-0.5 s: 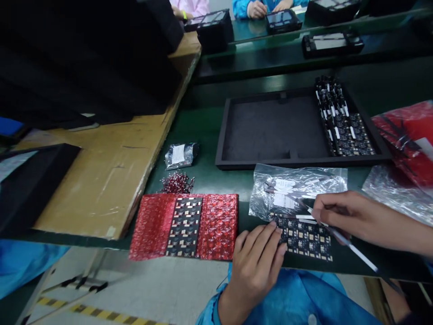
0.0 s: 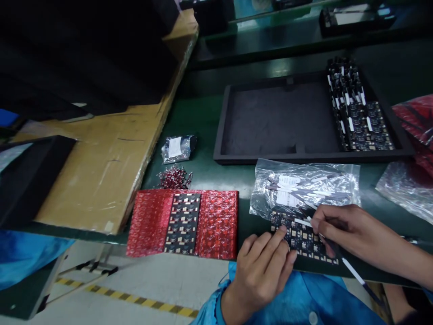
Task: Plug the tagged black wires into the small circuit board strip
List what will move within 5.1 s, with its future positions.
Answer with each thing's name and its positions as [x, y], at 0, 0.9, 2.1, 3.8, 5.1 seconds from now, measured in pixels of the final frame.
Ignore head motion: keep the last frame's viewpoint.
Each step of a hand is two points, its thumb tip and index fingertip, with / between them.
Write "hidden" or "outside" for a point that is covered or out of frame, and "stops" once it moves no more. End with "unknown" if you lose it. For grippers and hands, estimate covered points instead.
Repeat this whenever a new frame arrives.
black wire with white tags: [334, 246] [331, 248] [329, 245] [334, 225] [334, 225]
left hand: [293, 254]/[290, 246] [294, 245]/[287, 233] [292, 245]/[288, 225] [291, 243]/[289, 225] [286, 248]/[288, 233]

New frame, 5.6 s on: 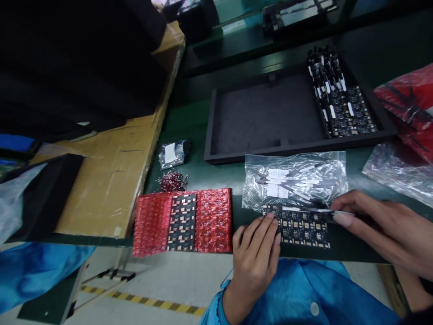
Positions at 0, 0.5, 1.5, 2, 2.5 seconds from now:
black wire with white tags: [352, 218] [370, 238] [370, 234] [370, 233] hidden
left hand: [278, 238]/[278, 223] [317, 270]/[316, 256] [335, 267]/[332, 249] [337, 264]/[332, 249] [338, 264]/[332, 252]
right hand: [338, 224]/[328, 213] [348, 234]/[361, 248] stops

